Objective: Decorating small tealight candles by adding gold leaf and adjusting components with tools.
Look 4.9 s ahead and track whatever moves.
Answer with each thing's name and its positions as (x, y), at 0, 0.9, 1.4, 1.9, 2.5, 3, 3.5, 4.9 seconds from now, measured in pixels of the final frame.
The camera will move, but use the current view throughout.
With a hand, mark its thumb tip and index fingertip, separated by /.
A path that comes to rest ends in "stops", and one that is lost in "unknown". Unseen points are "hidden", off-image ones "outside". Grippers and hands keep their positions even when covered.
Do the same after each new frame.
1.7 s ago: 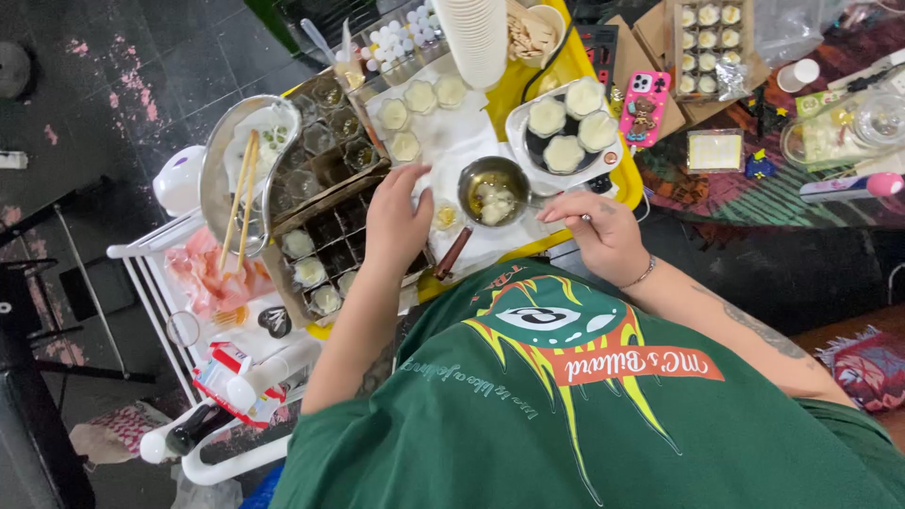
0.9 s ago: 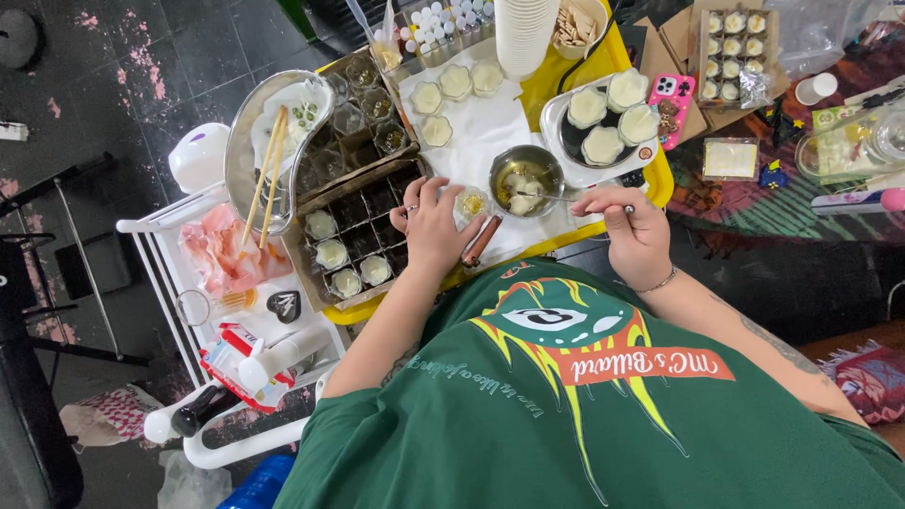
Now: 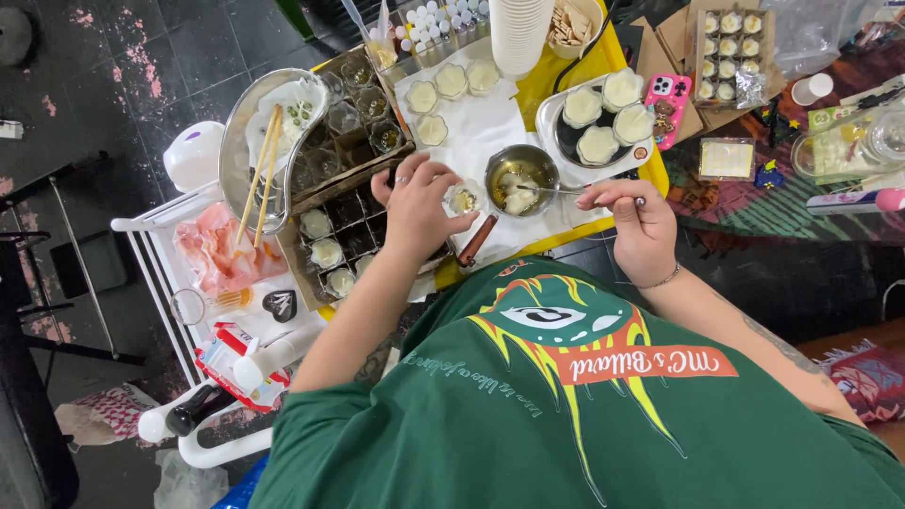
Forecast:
small clear glass cup with gold flakes: (464, 199) hidden hidden hidden hidden (438, 176) (355, 165) (327, 169)
long thin metal spoon: (568, 192) (571, 191) (573, 185) (576, 187) (573, 184) (572, 191) (570, 211) (541, 229)
left hand: (473, 213)/(454, 184) (500, 195)/(510, 153) (496, 191)/(504, 153) (493, 191)/(501, 151) (493, 212)/(485, 171) (457, 193)/(434, 173) (371, 172)/(337, 165) (348, 205)/(339, 193)
right hand: (620, 200)/(604, 200) (615, 199)/(599, 197) (629, 184)/(618, 189) (626, 187)/(618, 192) (619, 188)/(611, 193) (624, 188)/(616, 194) (620, 214)/(610, 216) (561, 244)/(557, 245)

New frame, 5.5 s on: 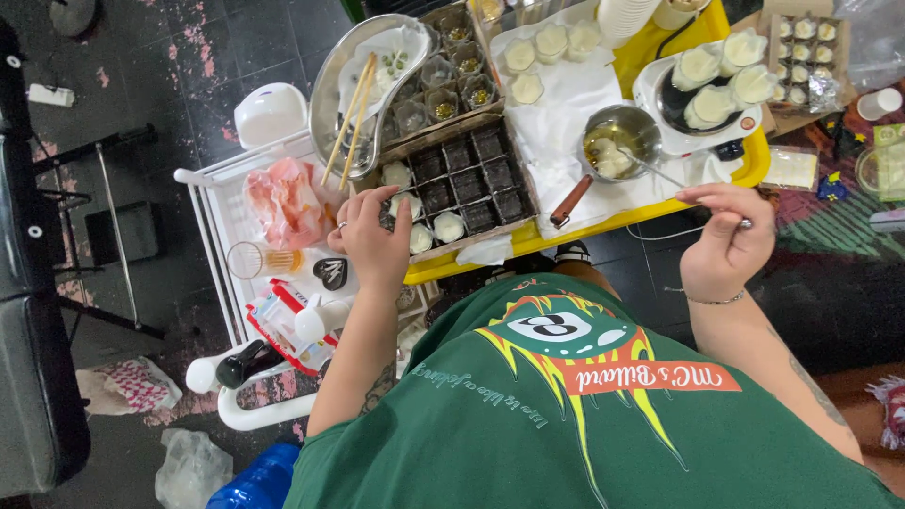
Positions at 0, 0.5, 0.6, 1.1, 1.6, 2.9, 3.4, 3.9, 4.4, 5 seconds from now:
long thin metal spoon: (676, 184) (475, 202) (452, 198) (434, 194) (437, 202) (605, 188) (624, 264) (693, 232) (710, 216) (453, 244)
left hand: (407, 204)/(394, 191) (390, 244)/(378, 235) (389, 250)/(378, 241) (384, 256)/(372, 244) (380, 253)/(371, 242) (386, 247)/(376, 235) (426, 218)/(420, 206) (423, 224)/(416, 212) (395, 232)/(386, 220) (378, 258)/(368, 247)
right hand: (723, 214)/(715, 201) (514, 187)/(499, 191) (468, 185)/(461, 192) (452, 182)/(448, 190) (454, 191)/(451, 197) (695, 218)/(674, 211) (629, 307)/(624, 304) (767, 265)/(747, 254) (810, 242)/(782, 238) (469, 243)/(464, 238)

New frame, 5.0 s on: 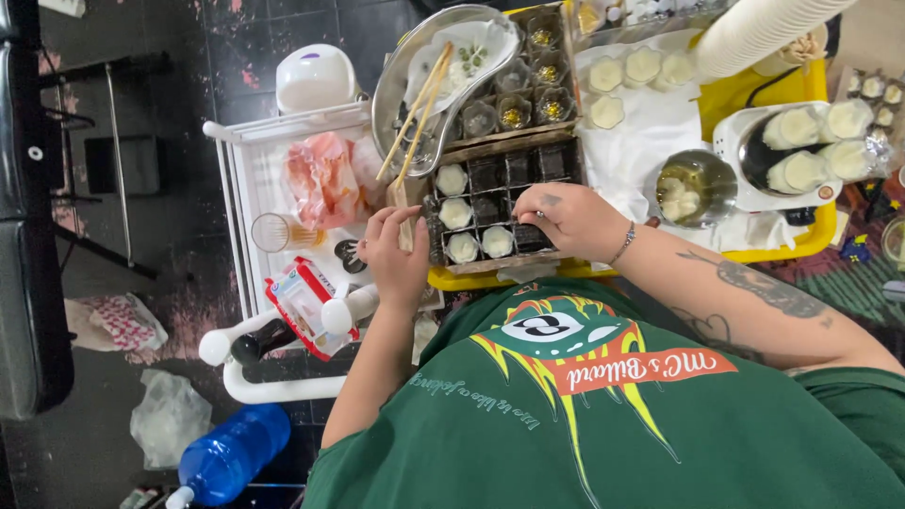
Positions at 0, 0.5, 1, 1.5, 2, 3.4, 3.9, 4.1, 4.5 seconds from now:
long thin metal spoon: (509, 219) (517, 213) (490, 196) (490, 180) (508, 178) (740, 250) (771, 259) (793, 248) (784, 239)
left hand: (424, 225)/(415, 212) (424, 226)/(415, 212) (424, 223)/(415, 211) (422, 223)/(412, 213) (425, 222)/(416, 210) (475, 198)/(472, 188) stops
right hand: (525, 220)/(522, 214) (534, 210)/(529, 209) (500, 200)/(499, 197) (502, 181)/(498, 179) (514, 173)/(515, 176) (796, 271)/(801, 275) (826, 276)/(836, 286) (867, 269)/(873, 271) (858, 250)/(849, 249)

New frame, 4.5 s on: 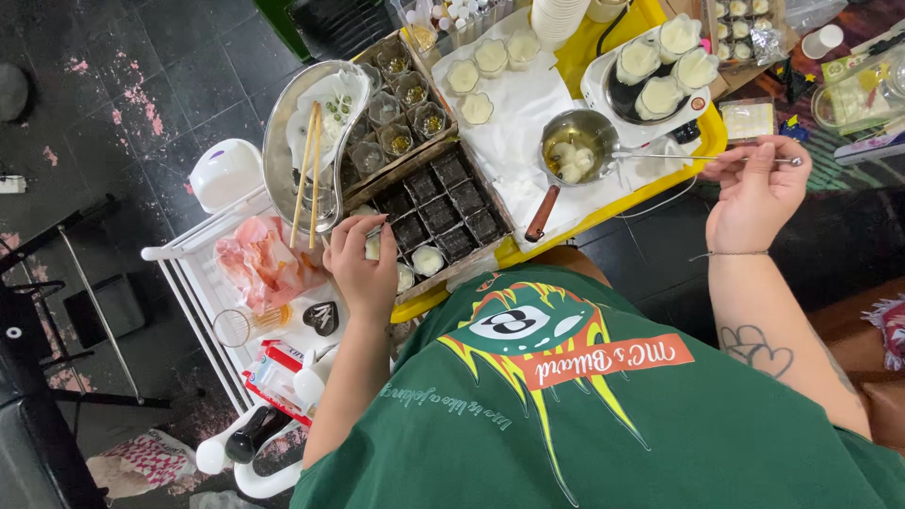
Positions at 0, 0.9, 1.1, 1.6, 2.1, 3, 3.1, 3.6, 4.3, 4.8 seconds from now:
long thin metal spoon: (701, 157) (717, 155) (714, 136) (690, 149) (709, 123) (431, 201) (441, 203) (441, 200) (443, 210) (435, 199)
left hand: (388, 229)/(382, 221) (386, 231)/(379, 223) (385, 233)/(377, 224) (385, 235)/(377, 225) (379, 235)/(371, 227) (353, 268)/(343, 261) (354, 269)/(344, 261) (357, 262)/(346, 256) stops
right hand: (770, 144)/(764, 146) (771, 153)/(786, 150) (781, 134)/(796, 128) (741, 148)/(760, 148) (780, 130)/(781, 131) (444, 191)/(450, 199) (455, 198)/(458, 201) (458, 189)/(459, 199) (450, 202)/(455, 208) (446, 188)/(447, 198)

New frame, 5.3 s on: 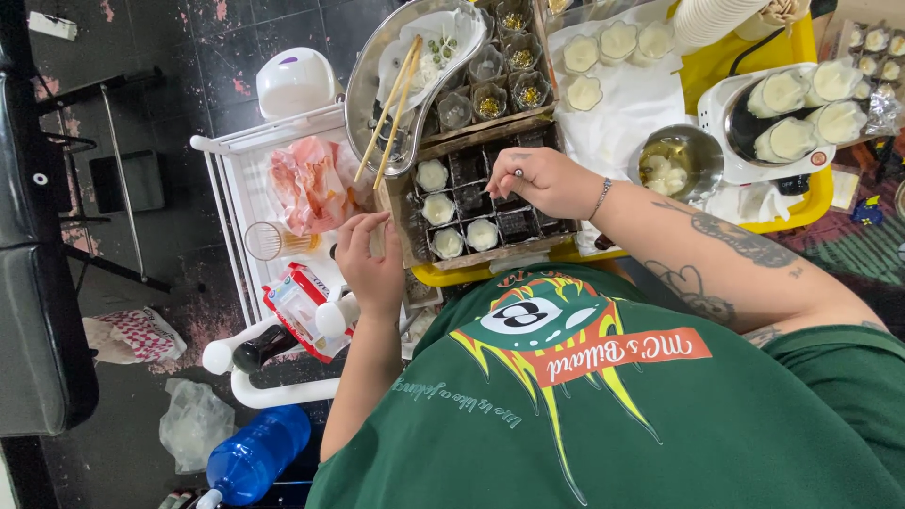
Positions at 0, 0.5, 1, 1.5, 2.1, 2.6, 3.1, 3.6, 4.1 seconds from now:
long thin metal spoon: (489, 189) (487, 201) (495, 194) (485, 191) (489, 187) (501, 181) (706, 209) (728, 225) (803, 221)
left hand: (390, 226)/(383, 217) (390, 225)/(384, 216) (390, 225)/(384, 216) (391, 224)/(385, 215) (391, 223)/(385, 215) (395, 222)/(389, 213) (418, 212)/(412, 202) (481, 190)/(478, 181) (540, 191)/(537, 182)
right hand: (499, 184)/(500, 189) (495, 198)/(500, 202) (500, 187)/(504, 193) (493, 184)/(498, 191) (498, 178)/(501, 185) (513, 177)/(511, 186) (796, 222)/(785, 220) (786, 237)/(786, 231) (854, 223)/(847, 216)

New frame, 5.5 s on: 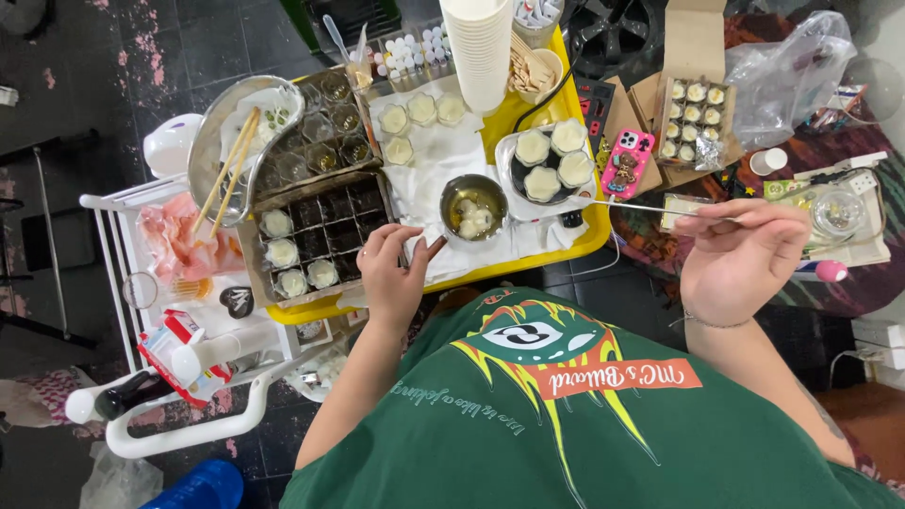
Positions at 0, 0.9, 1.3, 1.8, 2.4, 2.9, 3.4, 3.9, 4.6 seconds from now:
long thin metal spoon: (670, 212) (667, 211) (647, 120) (565, 94) (562, 93) (556, 99) (556, 96) (551, 104) (557, 103)
left hand: (421, 243)/(417, 233) (459, 201)/(464, 177) (522, 147)/(519, 108) (541, 140)/(539, 107) (536, 143)/(537, 110) (538, 145)/(542, 110) (539, 145)/(542, 109) (532, 141)/(540, 111) (531, 143)/(542, 111)
right hand: (791, 227)/(748, 223) (751, 239)/(738, 228) (721, 108)/(699, 114) (596, 57)/(587, 69) (587, 60)/(579, 74) (572, 71)/(566, 81) (562, 78)/(564, 85) (557, 87)/(559, 93) (564, 92)/(566, 97)

